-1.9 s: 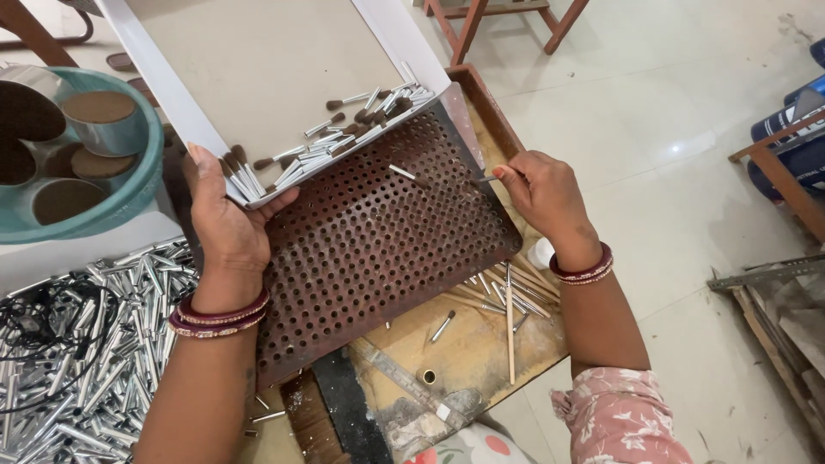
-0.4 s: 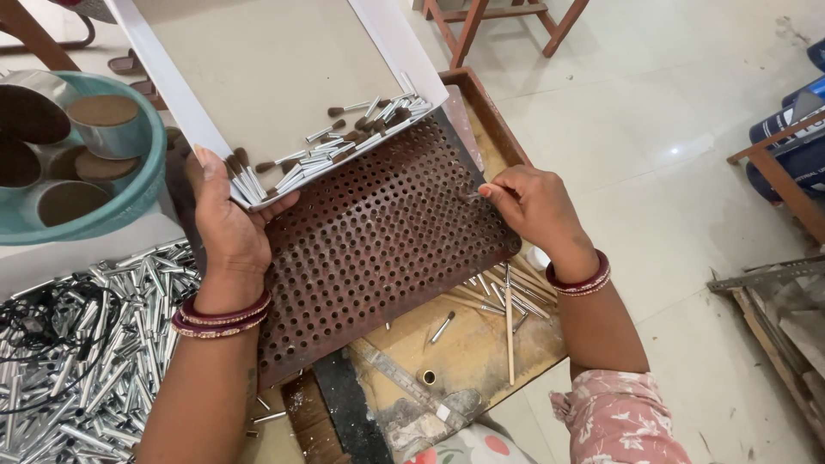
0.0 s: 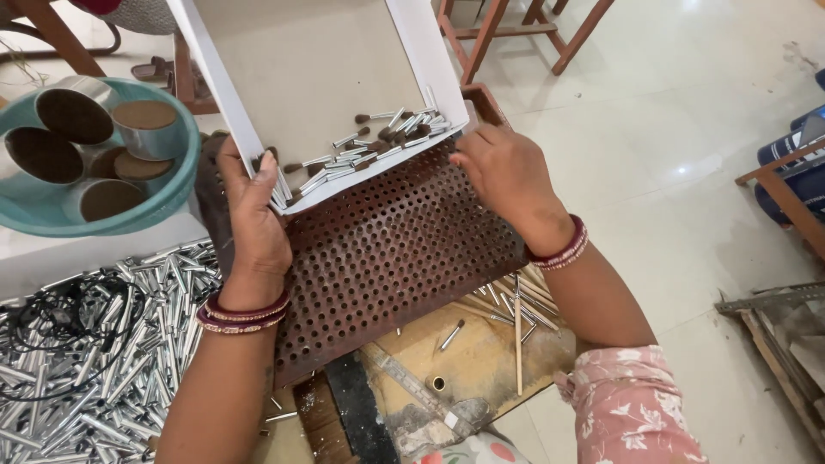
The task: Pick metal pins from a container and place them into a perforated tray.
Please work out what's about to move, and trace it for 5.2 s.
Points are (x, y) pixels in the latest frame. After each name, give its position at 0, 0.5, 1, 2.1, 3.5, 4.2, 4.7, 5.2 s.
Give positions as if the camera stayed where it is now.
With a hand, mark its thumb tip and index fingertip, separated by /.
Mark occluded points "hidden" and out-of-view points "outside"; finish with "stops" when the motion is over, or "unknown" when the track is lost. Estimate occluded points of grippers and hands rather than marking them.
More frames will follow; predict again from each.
white cardboard box: (320, 84) (320, 77) (311, 87) (312, 86) (308, 86) (304, 94) stops
metal pin with brown bristles: hidden hidden hidden (490, 184) hidden (521, 185) (510, 192) (503, 194)
left hand: (269, 162)/(252, 131) (275, 169)/(252, 129) (262, 160)/(246, 135) (258, 162)/(258, 147) (256, 163)/(253, 142) stops
right hand: (451, 160)/(466, 158) (441, 117)/(442, 123) (478, 130)/(494, 123) (495, 195)/(511, 195) (507, 199)/(505, 190) (540, 180)/(530, 173) (522, 194)/(517, 182) (517, 185)/(517, 178)

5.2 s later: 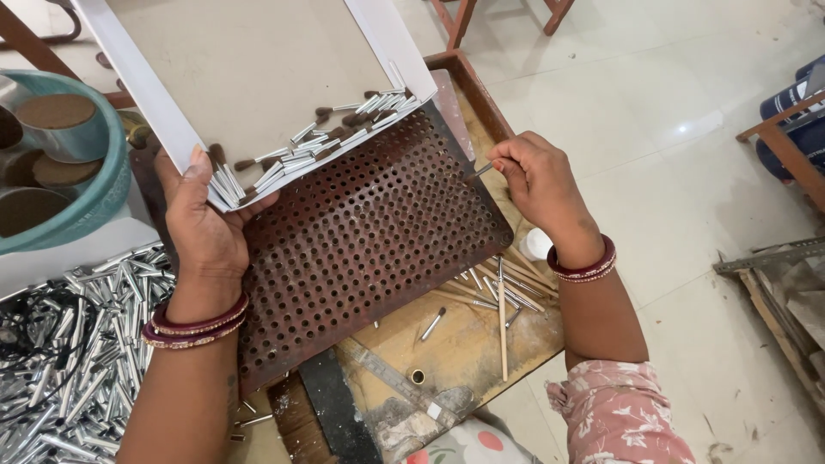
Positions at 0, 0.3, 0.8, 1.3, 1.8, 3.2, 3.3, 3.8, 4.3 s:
white cardboard box: (253, 77) (258, 77) (266, 68) (272, 56) (235, 46) (243, 68) (246, 69) stops
left hand: (197, 156)/(193, 132) (201, 155)/(198, 132) (220, 159)/(196, 126) (238, 181)/(193, 120) (195, 155)/(198, 134) (176, 147)/(184, 129) stops
right hand: (494, 160)/(493, 153) (488, 160)/(493, 158) (456, 152)/(465, 146) (398, 105)/(389, 95) (388, 76)/(380, 64) (433, 151)/(434, 142) (436, 158)/(436, 149) (401, 165)/(433, 158) (411, 135)/(408, 129)

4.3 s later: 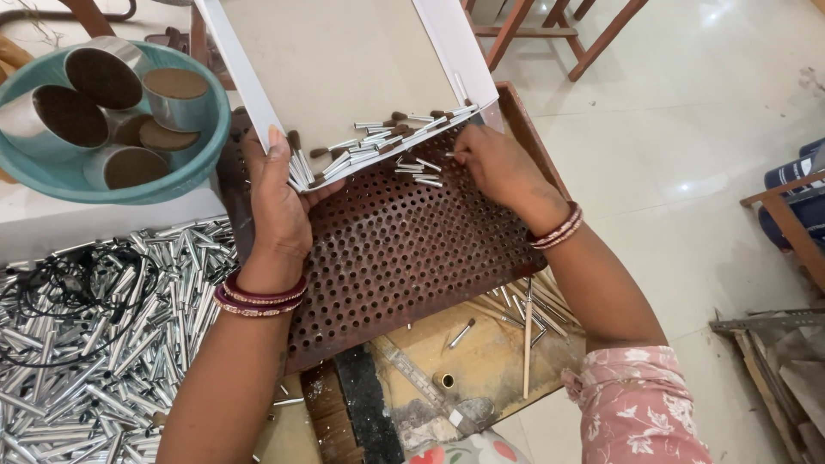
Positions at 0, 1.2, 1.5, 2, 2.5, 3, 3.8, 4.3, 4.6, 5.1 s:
metal pin with brown bristles: (427, 177) (427, 177) (427, 177) (456, 165) (488, 183) hidden hidden hidden hidden hidden
metal pin with brown bristles: (429, 183) (429, 183) (429, 183) (429, 183) (429, 183) (433, 186) (497, 177) hidden hidden hidden
metal pin with brown bristles: (428, 165) (428, 165) (428, 165) (428, 165) (428, 165) (428, 165) (428, 165) (428, 165) (425, 161) (502, 165)
right hand: (467, 154)/(465, 148) (449, 176)/(486, 179) (447, 169)/(484, 178) (466, 168)/(470, 160) (502, 177)/(506, 171) (445, 182)/(455, 177) (513, 170)/(517, 164) (477, 168)/(502, 170) (436, 160)/(442, 157) (516, 162)/(517, 154)

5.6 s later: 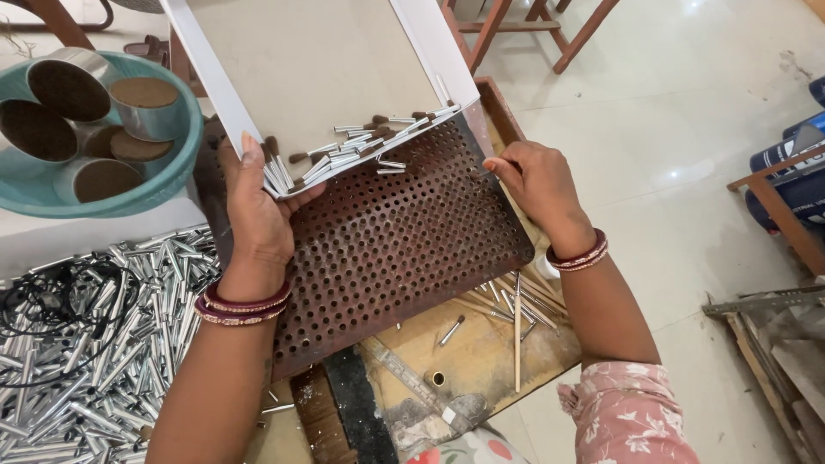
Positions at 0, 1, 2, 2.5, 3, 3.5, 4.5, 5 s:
metal pin with brown bristles: (392, 164) (428, 154) hidden hidden hidden hidden hidden hidden
metal pin with brown bristles: (389, 171) (389, 171) (389, 171) (389, 171) (389, 171) (389, 171) (435, 187) hidden
right hand: (485, 165)/(501, 165) (438, 161)/(436, 147) (484, 157)/(509, 163) (481, 163)/(480, 162) (464, 172)/(473, 170) (463, 173)/(472, 172) (459, 175)/(461, 168) (425, 178)/(458, 178)

